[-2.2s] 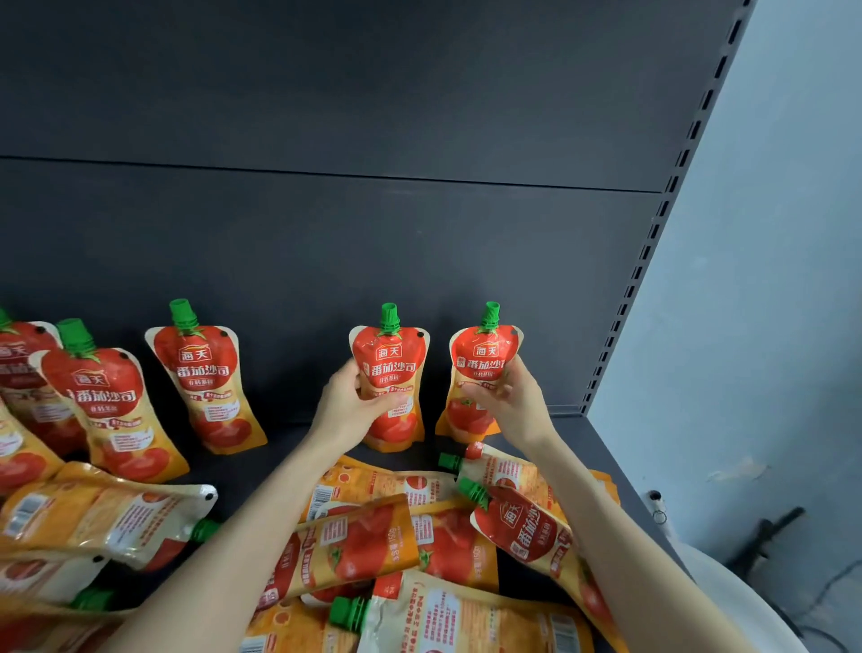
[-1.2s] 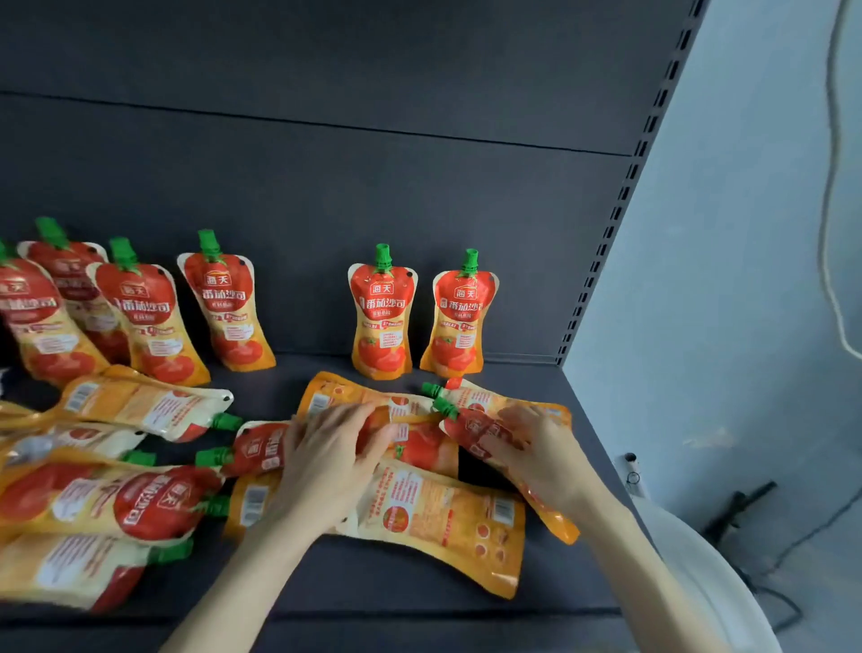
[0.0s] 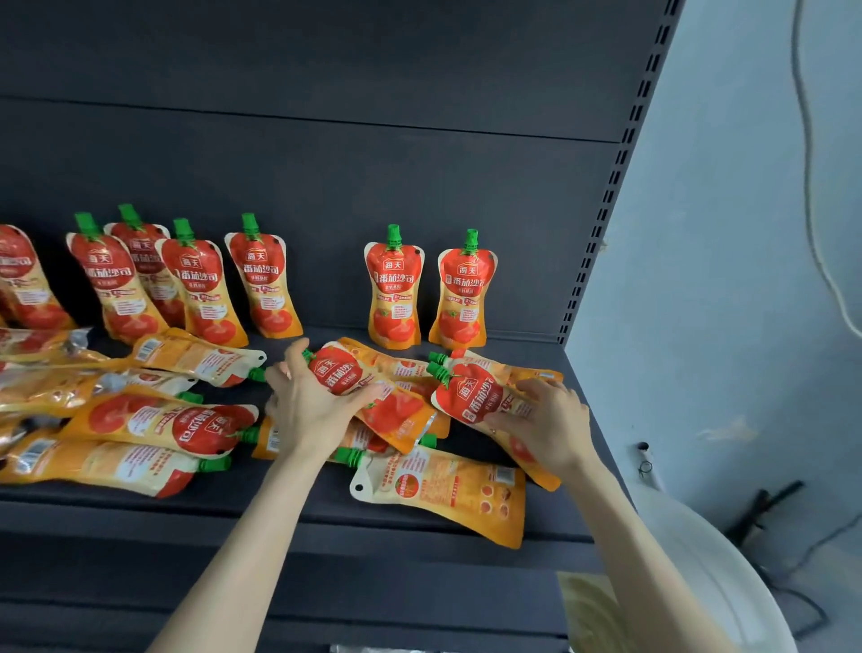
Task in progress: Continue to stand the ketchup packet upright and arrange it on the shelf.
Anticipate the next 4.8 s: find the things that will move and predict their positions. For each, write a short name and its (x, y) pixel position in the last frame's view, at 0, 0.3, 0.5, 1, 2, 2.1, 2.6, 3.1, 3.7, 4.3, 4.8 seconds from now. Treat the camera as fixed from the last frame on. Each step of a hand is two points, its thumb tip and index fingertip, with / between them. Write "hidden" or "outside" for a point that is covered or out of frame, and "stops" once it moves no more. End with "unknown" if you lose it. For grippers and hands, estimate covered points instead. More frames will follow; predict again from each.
ketchup pouch with green cap: (370, 393) (379, 369) (363, 341) (263, 284) (277, 304) (278, 304) (272, 301) stops
ketchup pouch with green cap: (496, 415) (483, 384) (453, 339) (351, 283) (330, 290) stops
ketchup pouch with green cap: (391, 366) (391, 366) (391, 366) (391, 366) (391, 366) (391, 366) (391, 366) (382, 366) (386, 369) (396, 347) (426, 327)
ketchup pouch with green cap: (509, 373) (509, 373) (509, 373) (509, 373) (509, 373) (509, 373) (509, 373) (487, 371) (502, 382) (505, 350) (516, 333)
left hand: (385, 381)/(305, 336) (390, 355)/(356, 337) (367, 322)/(351, 309) (265, 276)/(256, 256) (276, 302)/(278, 281) (277, 303)/(276, 280) (256, 313)/(236, 283) (403, 357)/(397, 344) (432, 384)/(419, 363) (433, 338)/(419, 322) (429, 290)/(416, 287)
right hand: (482, 408)/(513, 382) (467, 386)/(495, 358) (440, 342)/(455, 316) (348, 281)/(358, 269) (325, 293)/(341, 281) (325, 293)/(343, 281) (348, 307)/(356, 297) (471, 352)/(470, 350) (481, 373)/(494, 360) (495, 341)/(509, 328) (510, 322)/(528, 312)

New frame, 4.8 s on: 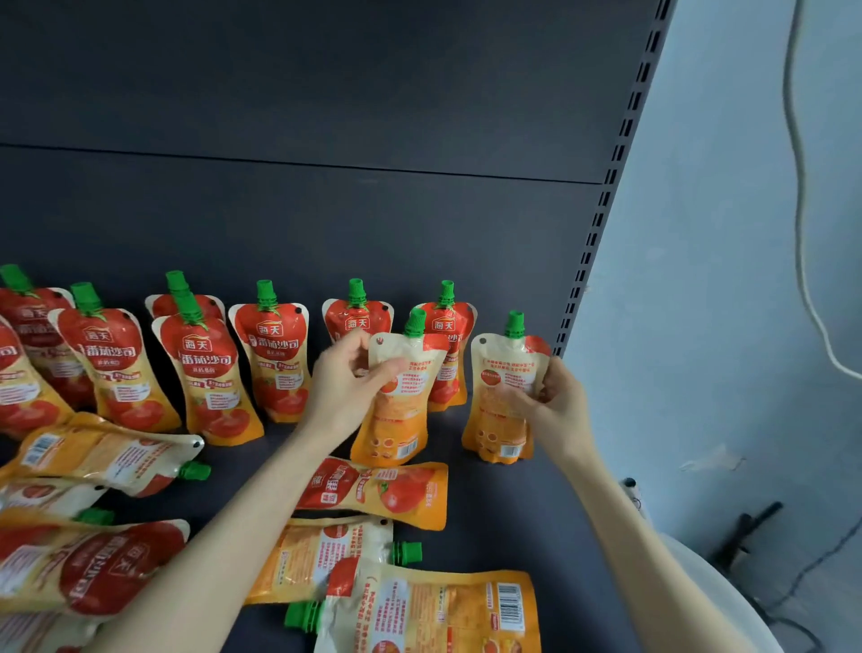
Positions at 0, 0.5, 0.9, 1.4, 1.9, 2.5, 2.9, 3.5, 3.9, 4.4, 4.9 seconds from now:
ketchup pouch with green cap: (400, 394) (403, 395) (409, 394) (400, 395) (422, 389) (409, 386) (405, 386) (403, 388) (411, 403) stops
ketchup pouch with green cap: (504, 397) (503, 398) (500, 400) (509, 404) (499, 401) (489, 389) (485, 384) (483, 386) (498, 392) stops
ketchup pouch with green cap: (312, 559) (312, 559) (312, 559) (312, 559) (312, 559) (312, 559) (312, 559) (312, 559) (312, 559) (312, 559) (337, 584)
ketchup pouch with green cap: (431, 613) (431, 613) (431, 613) (431, 613) (431, 613) (431, 613) (431, 613) (431, 613) (431, 613) (476, 644) (501, 589)
left hand: (402, 358)/(387, 355) (414, 382)/(392, 347) (425, 328)/(436, 314) (426, 324)/(429, 310) (449, 336)/(424, 322) (418, 373)/(401, 345) (412, 399)/(398, 360) (397, 409)/(373, 369) (398, 547)/(387, 523) (402, 623)/(353, 573) (385, 618)/(340, 556)
right hand: (497, 387)/(516, 373) (501, 363)/(526, 369) (526, 337)/(505, 326) (508, 331)/(509, 324) (496, 328)/(514, 330) (486, 364)/(506, 346) (478, 386)/(493, 360) (481, 401)/(503, 380) (471, 516)/(476, 493) (488, 631)/(504, 586) (514, 565)/(534, 547)

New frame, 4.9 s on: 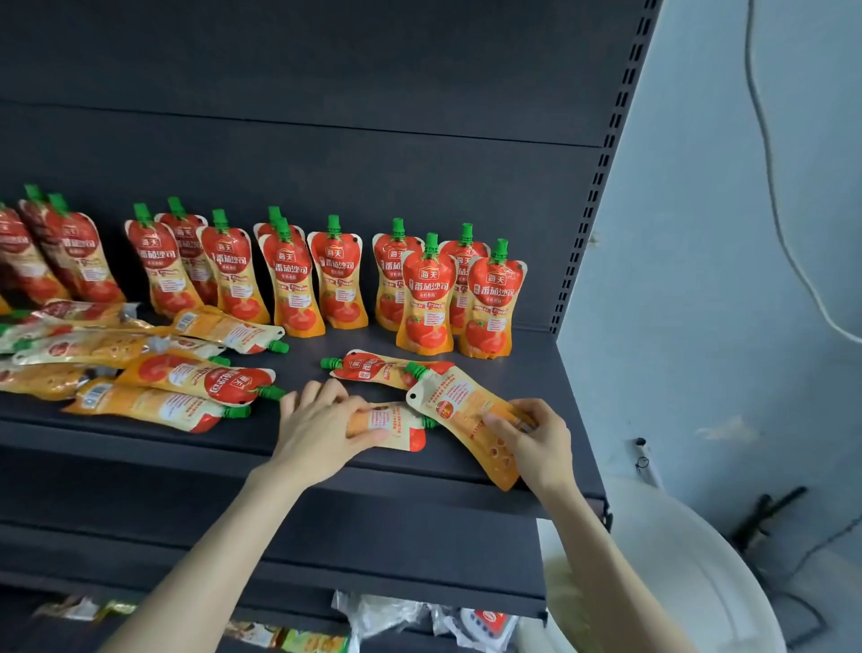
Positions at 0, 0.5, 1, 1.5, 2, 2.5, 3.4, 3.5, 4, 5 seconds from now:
ketchup pouch with green cap: (366, 424) (376, 405) (423, 360) (417, 354) (389, 358) (381, 355) (396, 365) (396, 366) (378, 290) (376, 303)
ketchup pouch with green cap: (471, 420) (491, 383) (478, 362) (481, 357) (499, 361) (494, 366) (491, 371) (494, 373) (488, 313) (466, 319)
left hand: (393, 426)/(369, 398) (398, 404)/(369, 385) (435, 335)/(425, 321) (429, 336)/(414, 322) (407, 338)/(386, 317) (407, 293)/(413, 283) (408, 368)/(405, 331) (409, 368)/(405, 332) (390, 289)/(380, 269) (382, 308)/(376, 290)
right hand: (485, 411)/(503, 406) (501, 394)/(519, 401) (483, 366)/(491, 376) (469, 358)/(467, 346) (476, 354)/(491, 337) (494, 292)/(486, 288) (473, 378)/(484, 348) (480, 385)/(483, 355) (473, 327)/(483, 298) (454, 333)/(477, 305)

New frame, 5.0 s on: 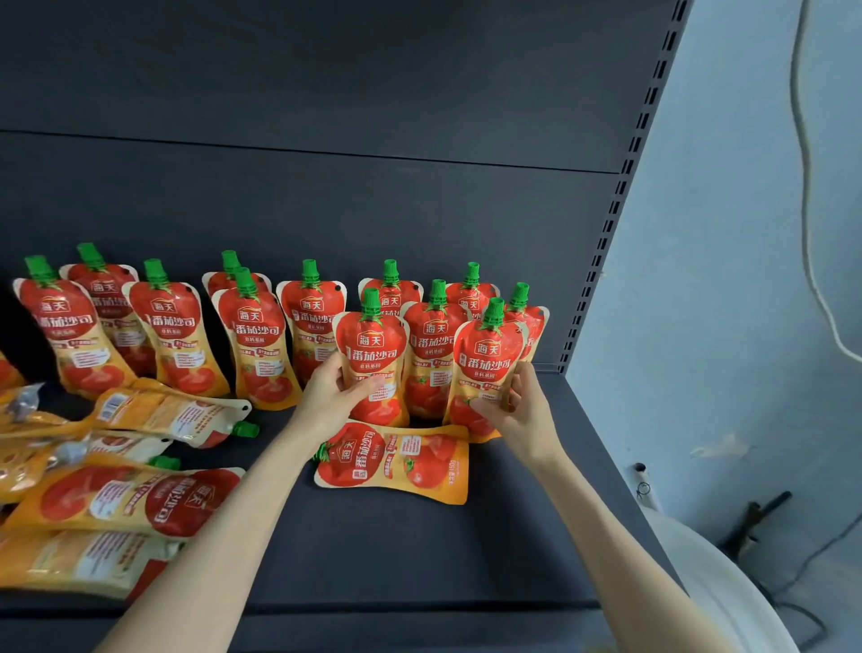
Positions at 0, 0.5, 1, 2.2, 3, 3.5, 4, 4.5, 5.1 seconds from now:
ketchup pouch with green cap: (393, 459) (393, 459) (401, 492) (250, 468) (235, 449) (348, 447) (391, 454) (382, 455) (410, 436)
ketchup pouch with green cap: (168, 416) (168, 416) (168, 416) (161, 419) (129, 390) (262, 430) (306, 446) (309, 449) (300, 441)
left hand: (382, 373)/(370, 350) (386, 382)/(356, 350) (334, 455)/(326, 429) (191, 431)/(207, 404) (169, 393)/(159, 375) (282, 389)/(257, 363) (323, 398)/(288, 390) (328, 365)/(346, 345) (319, 440)/(300, 382)
right hand: (471, 397)/(493, 359) (475, 392)/(496, 359) (454, 443)/(456, 428) (268, 453)/(315, 424) (265, 435)/(301, 390) (389, 394)/(411, 393) (415, 402)/(435, 383) (412, 372)/(419, 356) (396, 470)/(419, 421)

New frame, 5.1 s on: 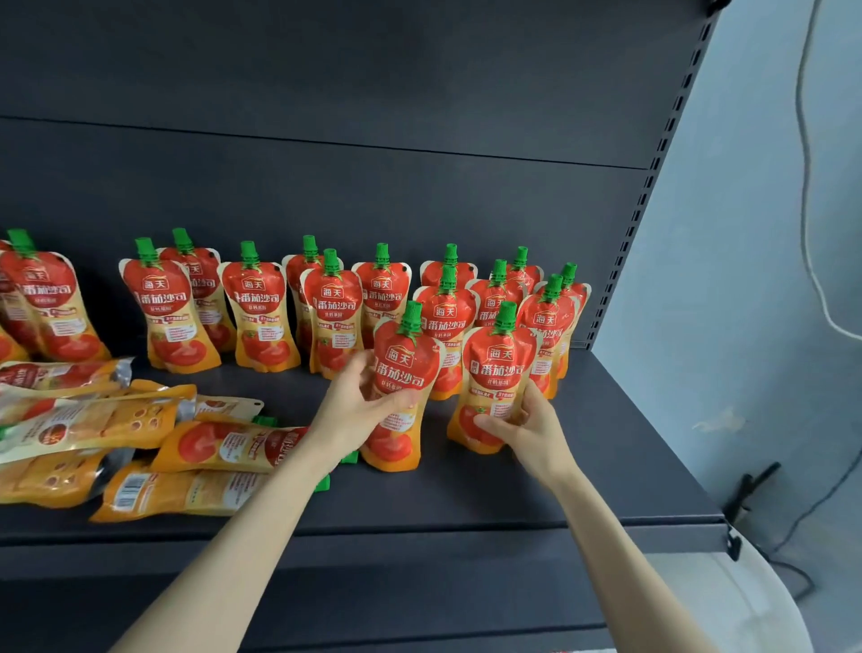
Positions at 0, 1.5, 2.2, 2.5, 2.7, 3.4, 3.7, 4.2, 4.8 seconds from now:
ketchup pouch with green cap: (493, 388) (503, 373) (514, 376) stops
ketchup pouch with green cap: (400, 393) (422, 368) (430, 369) stops
ketchup pouch with green cap: (94, 424) (94, 424) (94, 424) (94, 424) (94, 424) (93, 412) (118, 387) (111, 379) (107, 372)
ketchup pouch with green cap: (40, 405) (40, 405) (40, 405) (40, 405) (40, 405) (40, 405) (84, 423) (66, 417) (27, 379)
left hand: (420, 390)/(392, 345) (437, 410)/(404, 375) (284, 416)/(283, 400) (58, 459)/(64, 443) outside (18, 413)/(26, 360) (6, 410)/(26, 366) outside outside
right hand: (476, 420)/(491, 379) (488, 410)/(510, 385) (409, 404)/(404, 392) (212, 417)/(208, 407) (125, 410)/(131, 398) (66, 409)/(102, 393) (80, 381)/(105, 370) (72, 370)/(90, 356) (73, 362)/(95, 348)

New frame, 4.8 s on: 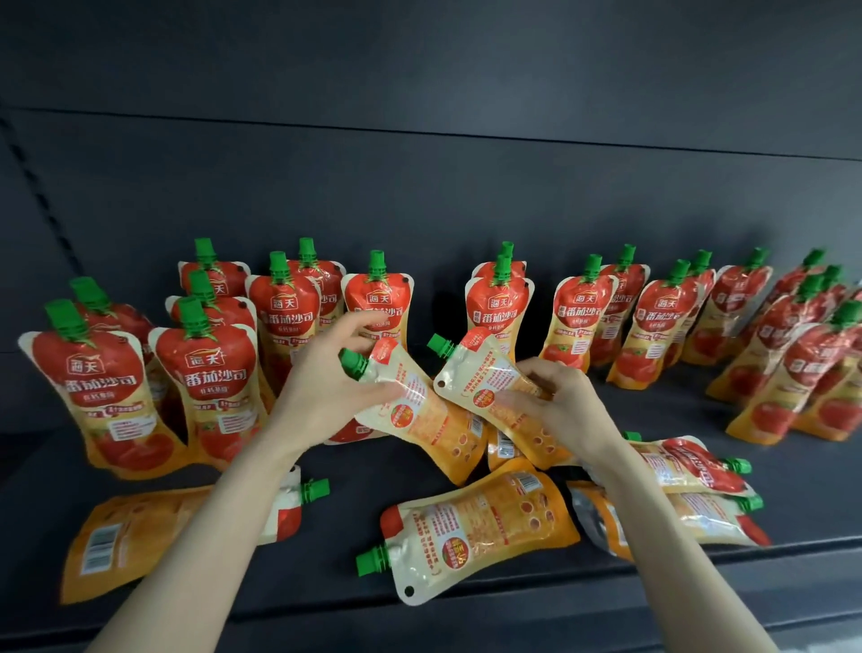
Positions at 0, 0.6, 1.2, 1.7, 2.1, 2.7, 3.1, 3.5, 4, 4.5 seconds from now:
ketchup pouch with green cap: (505, 400) (640, 342) (659, 360) (677, 357) (703, 358) (694, 356) (676, 355) (653, 352) stops
ketchup pouch with green cap: (420, 411) (561, 343) (586, 356) (588, 353) (606, 346) (618, 343) (591, 342) (582, 351) stops
left hand: (405, 387)/(394, 313) (589, 287)/(581, 264) (618, 309)/(611, 289) (621, 286)/(621, 275) (644, 273)/(636, 269) (652, 276)/(622, 281) (615, 321)/(590, 295) (598, 334)/(574, 307) (598, 361)/(575, 324) (651, 418)/(628, 391)
right hand: (496, 393)/(497, 376) (646, 334)/(650, 323) (660, 352)/(672, 331) (696, 297)/(689, 288) (716, 293)/(723, 296) (695, 283)/(728, 289) (675, 326)/(699, 291) (653, 333)/(671, 310) (649, 355)/(670, 321) (707, 408)/(706, 397)

